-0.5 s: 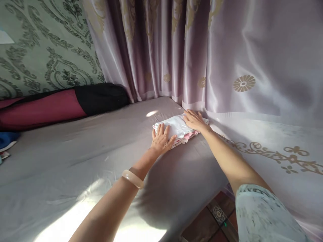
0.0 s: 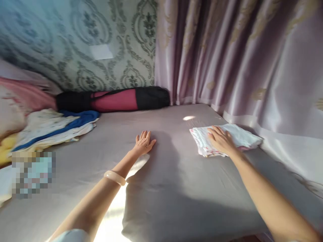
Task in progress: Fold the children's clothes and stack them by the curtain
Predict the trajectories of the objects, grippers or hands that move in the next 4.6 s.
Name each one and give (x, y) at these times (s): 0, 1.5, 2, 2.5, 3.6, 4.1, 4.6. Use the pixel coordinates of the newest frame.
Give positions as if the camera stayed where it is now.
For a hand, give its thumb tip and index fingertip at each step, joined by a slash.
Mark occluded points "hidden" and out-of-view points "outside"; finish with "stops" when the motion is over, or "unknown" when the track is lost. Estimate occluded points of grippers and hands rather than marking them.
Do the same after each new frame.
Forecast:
white patterned long-sleeved baby shirt: (43, 125) (43, 125) (43, 121) (43, 117) (115, 127) (117, 137) (139, 138)
left hand: (155, 140)/(150, 132) (39, 133)/(39, 135) unknown
right hand: (210, 134)/(207, 130) (138, 143)/(140, 136) (138, 143)/(140, 136) (137, 143)/(140, 136) (147, 135)/(142, 137) (133, 130)/(134, 128) (150, 117)/(153, 124)

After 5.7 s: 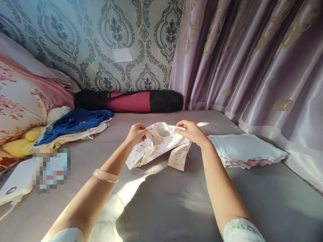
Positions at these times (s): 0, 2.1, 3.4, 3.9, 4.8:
white patterned long-sleeved baby shirt: (159, 143) (153, 128) (153, 169) (154, 167) (152, 145)
left hand: (149, 132)/(147, 130) (118, 106)/(121, 108) (135, 141)/(135, 143) (139, 137)/(138, 139) (142, 123)/(140, 124)
right hand: (175, 130)/(176, 129) (183, 104)/(180, 104) (170, 141)/(169, 141) (166, 137)/(166, 138) (164, 123)/(164, 123)

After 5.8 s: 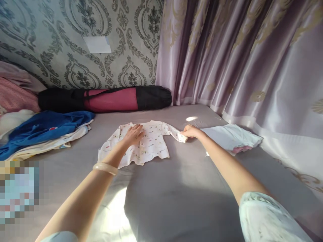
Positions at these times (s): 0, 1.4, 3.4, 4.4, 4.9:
left hand: (143, 133)/(144, 127) (165, 129)/(163, 125) (89, 134)/(89, 139) (101, 153)/(98, 157) (122, 165)/(118, 161)
right hand: (179, 133)/(184, 136) (170, 129)/(169, 125) (119, 133)/(121, 127) (162, 132)/(160, 133) (168, 159)/(163, 145)

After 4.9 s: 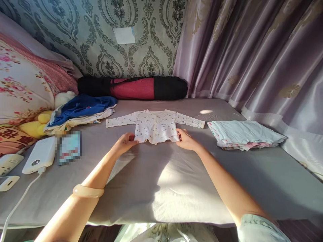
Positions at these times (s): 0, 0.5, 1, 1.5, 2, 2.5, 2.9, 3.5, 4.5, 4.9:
left hand: (140, 141)/(136, 139) (139, 135)/(137, 132) (140, 133)/(137, 130) (129, 140)/(135, 136) (124, 145)/(131, 141) (158, 146)/(154, 140) (155, 143)/(154, 143) (155, 140)/(155, 144) (181, 142)/(181, 138) (182, 140)/(182, 142)
right hand: (178, 143)/(175, 131) (179, 137)/(177, 135) (177, 137)/(177, 135) (182, 138)/(177, 133) (187, 141)/(183, 142) (158, 142)/(158, 139) (160, 132)/(162, 138) (158, 131)/(158, 136) (178, 122)/(175, 123) (180, 121)/(177, 123)

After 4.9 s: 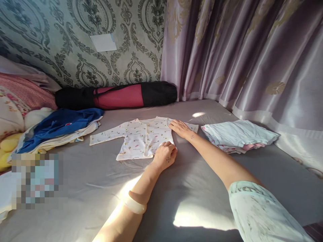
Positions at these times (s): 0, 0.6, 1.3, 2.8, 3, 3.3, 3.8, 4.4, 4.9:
left hand: (175, 150)/(176, 152) (153, 143)/(147, 136) (149, 142)/(144, 136) (126, 146)/(121, 152) unknown
right hand: (173, 128)/(169, 130) (154, 134)/(158, 127) (151, 123)/(156, 118) (121, 135)/(120, 135) (121, 132)/(120, 133) (121, 134)/(120, 134) (129, 131)/(131, 125) (129, 126)/(133, 120) (154, 122)/(158, 117)

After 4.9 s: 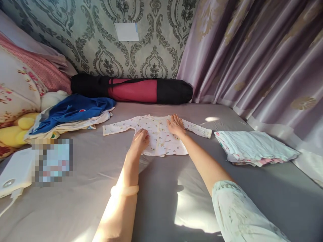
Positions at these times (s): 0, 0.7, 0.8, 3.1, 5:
left hand: (146, 136)/(150, 134) (152, 137)/(152, 135) (151, 136)/(152, 134) (183, 128)/(181, 120) (161, 121)/(160, 120)
right hand: (167, 120)/(171, 116) (157, 145)/(159, 135) (156, 146)/(159, 136) (210, 115)/(206, 117) (172, 114)/(168, 115)

